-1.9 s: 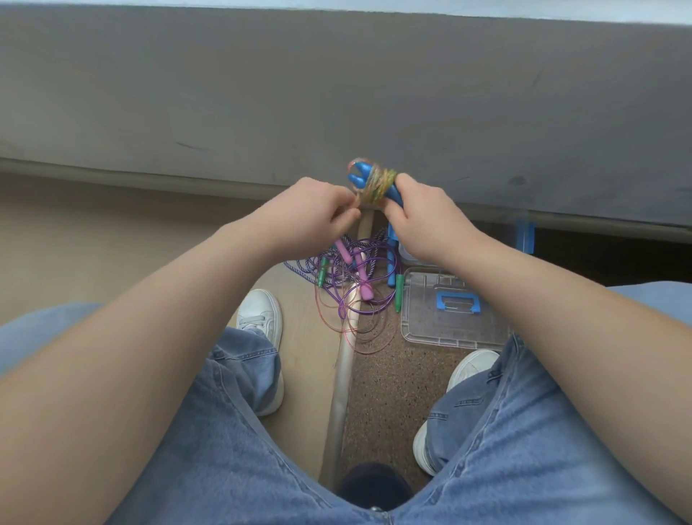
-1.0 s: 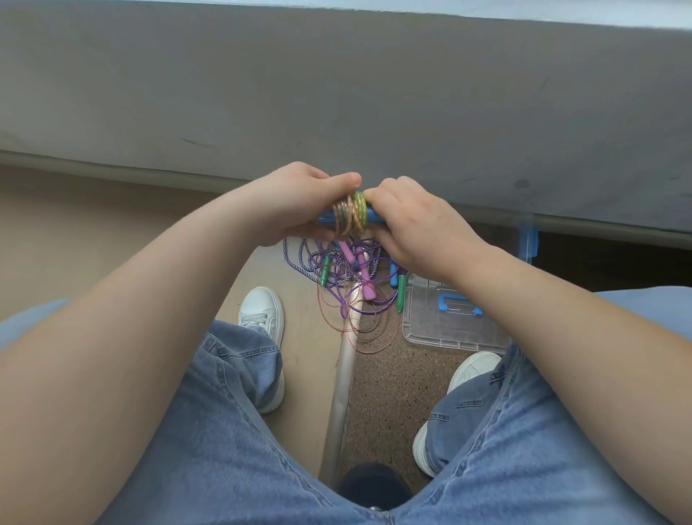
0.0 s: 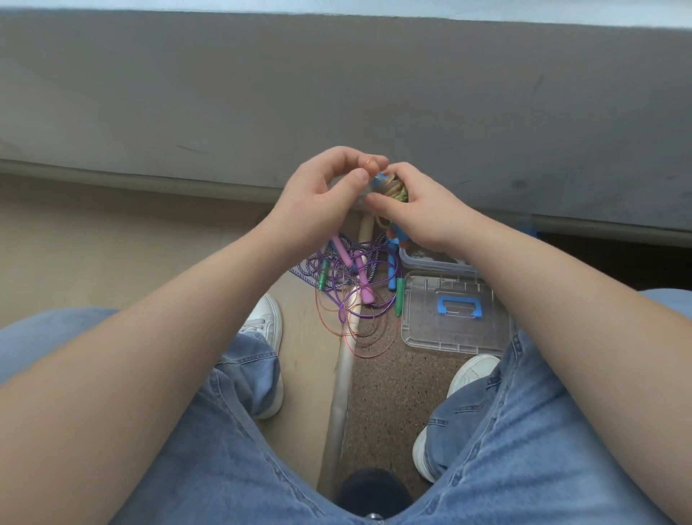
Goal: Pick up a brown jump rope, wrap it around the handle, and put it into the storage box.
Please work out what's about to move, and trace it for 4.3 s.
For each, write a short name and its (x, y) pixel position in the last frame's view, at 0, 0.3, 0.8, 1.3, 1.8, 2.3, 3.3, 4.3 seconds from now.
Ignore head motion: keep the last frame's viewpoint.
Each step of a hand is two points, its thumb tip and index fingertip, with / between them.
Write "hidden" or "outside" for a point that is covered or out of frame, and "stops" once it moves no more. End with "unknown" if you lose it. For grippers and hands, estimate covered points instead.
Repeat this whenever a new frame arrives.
brown jump rope with blue handles: (391, 195) (389, 186) (385, 184) (382, 185) (372, 192) (368, 197) (370, 219) (374, 235)
left hand: (361, 172)/(375, 175) (362, 174)/(364, 163) (353, 168)/(353, 163) (354, 165)/(360, 164) (345, 177)/(350, 163) (353, 183)/(348, 170) (354, 201)/(355, 200) (361, 216)/(366, 207)
right hand: (365, 192)/(372, 178) (363, 182)/(366, 175) (365, 184)/(365, 167) (362, 191)/(360, 167) (358, 212)/(362, 172) (356, 218)/(357, 169) (365, 235)/(354, 198) (375, 252)/(360, 220)

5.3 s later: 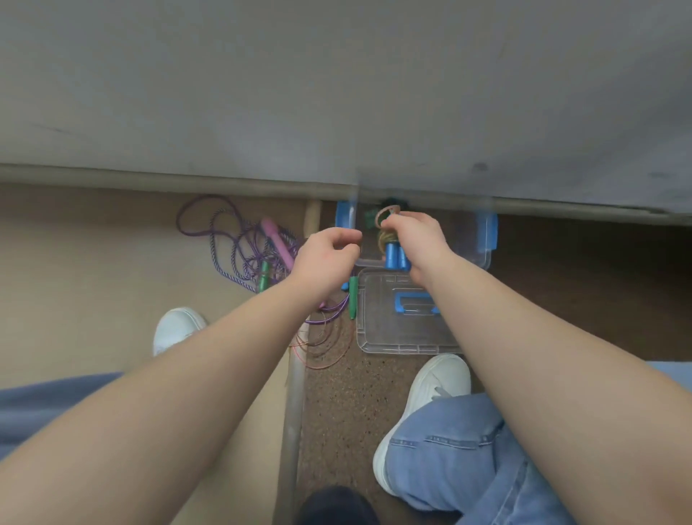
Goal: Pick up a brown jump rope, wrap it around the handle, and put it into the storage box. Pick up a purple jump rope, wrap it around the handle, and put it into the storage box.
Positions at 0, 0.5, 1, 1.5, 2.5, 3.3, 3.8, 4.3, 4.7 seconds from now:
brown jump rope with blue handles: (391, 238) (378, 243) stops
purple jump rope with pink handles: (288, 260) (288, 260) (288, 260) (291, 259) (280, 279) (256, 227) (226, 185) (247, 189) (258, 216)
left hand: (357, 245)/(369, 234) (338, 243)/(348, 234) (284, 260)/(295, 254) (267, 269)/(266, 263) (254, 260)/(259, 267) (241, 237)/(230, 241) (196, 195)/(193, 214) (199, 192)/(234, 192) (251, 226)/(248, 199)
right hand: (377, 221)/(383, 215) (394, 227)/(400, 211) (324, 248)/(313, 248) (286, 259)/(301, 254) (301, 299)/(310, 296) (284, 259)/(297, 260) (260, 205)/(268, 194) (261, 202)/(260, 187) (269, 180)/(253, 211)

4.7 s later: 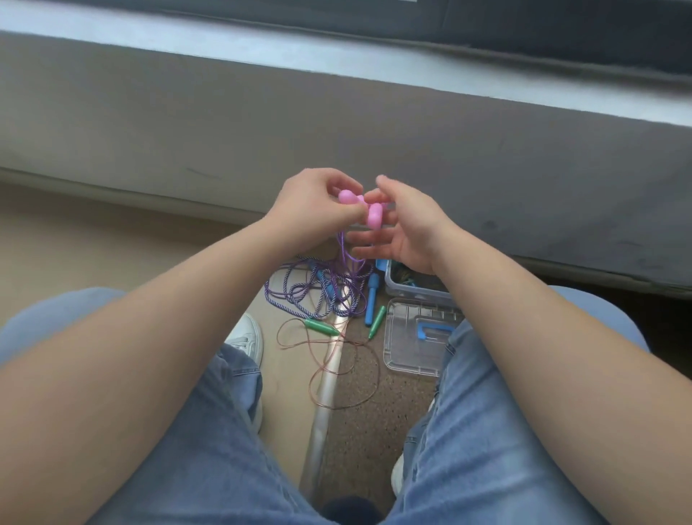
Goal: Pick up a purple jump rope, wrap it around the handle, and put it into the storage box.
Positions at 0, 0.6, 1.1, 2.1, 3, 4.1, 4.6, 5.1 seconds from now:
purple jump rope with pink handles: (361, 208) (358, 204) (357, 215) (360, 219) (393, 188) (378, 194) (384, 185) (386, 225)
left hand: (365, 206)/(363, 194) (318, 207)/(324, 167) (327, 181)/(344, 179) (359, 244)/(336, 248) (357, 242)/(346, 251) (348, 219)/(357, 224) (341, 249)/(338, 241) (297, 177)/(288, 213)
right hand: (374, 187)/(360, 204) (360, 214)/(371, 201) (363, 233)/(345, 223) (373, 233)/(378, 223) (387, 203)/(397, 177) (365, 220)/(377, 192) (368, 213)/(374, 190) (390, 250)/(389, 243)

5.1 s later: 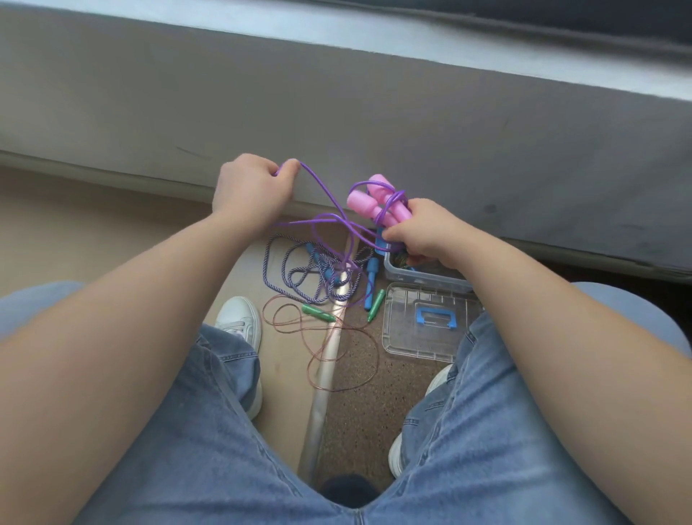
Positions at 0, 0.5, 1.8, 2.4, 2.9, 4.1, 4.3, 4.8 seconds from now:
purple jump rope with pink handles: (385, 207) (385, 186) (378, 195) (380, 179) (384, 202) (386, 202) (392, 199) (398, 199)
left hand: (291, 156)/(284, 194) (313, 212)/(297, 213) (339, 144)/(341, 157) (358, 212)/(359, 224) (318, 150)/(330, 164) (310, 229)/(320, 221) (329, 215)/(344, 192) (327, 221)/(355, 205)
right hand: (389, 233)/(388, 226) (372, 210)/(378, 197) (357, 225)/(378, 206) (359, 213)/(365, 194) (378, 233)/(376, 235) (370, 244)/(397, 213) (377, 238)/(399, 213) (392, 229)/(405, 225)

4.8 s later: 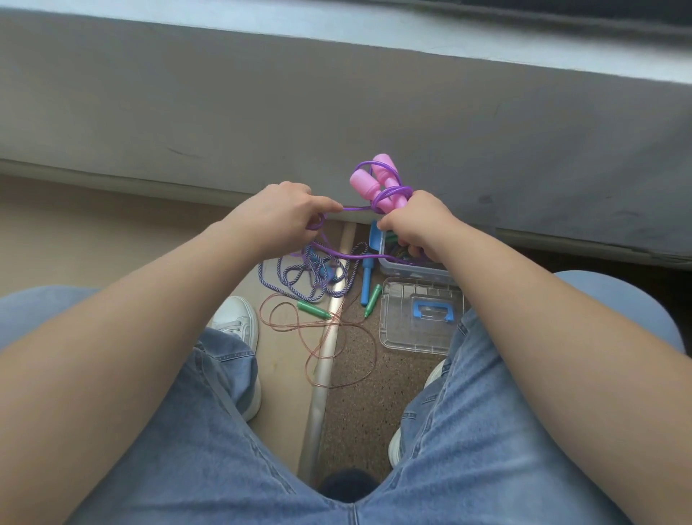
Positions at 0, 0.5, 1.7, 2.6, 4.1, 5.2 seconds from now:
purple jump rope with pink handles: (387, 193) (383, 190) (381, 184) (374, 175) (375, 181) (336, 264)
left hand: (316, 217)/(343, 200) (303, 201)/(334, 187) (315, 203)/(304, 216) (291, 199)/(272, 181) (348, 224)/(341, 245) (342, 236)/(336, 228)
right hand: (382, 223)/(395, 218) (378, 223)/(388, 216) (378, 212)/(384, 200) (367, 201)/(374, 191) (376, 212)/(383, 177) (356, 268)/(355, 266)

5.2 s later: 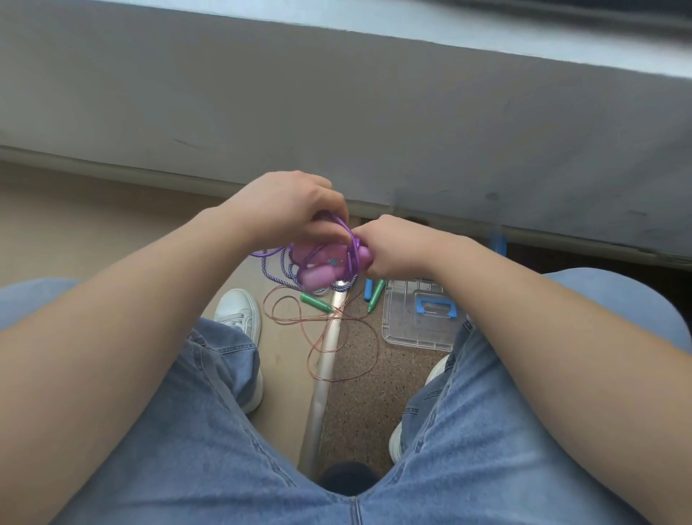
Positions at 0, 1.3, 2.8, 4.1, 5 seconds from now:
purple jump rope with pink handles: (344, 259) (356, 245) (370, 172) (375, 168) (403, 156)
left hand: (352, 230)/(344, 222) (332, 233)/(334, 223) (346, 215)/(354, 228) (363, 218)/(356, 198) (344, 178)/(350, 205)
right hand: (363, 263)/(363, 261) (382, 254)/(378, 252) (347, 209)/(357, 206) (350, 202)/(350, 197) (373, 182)/(379, 184)

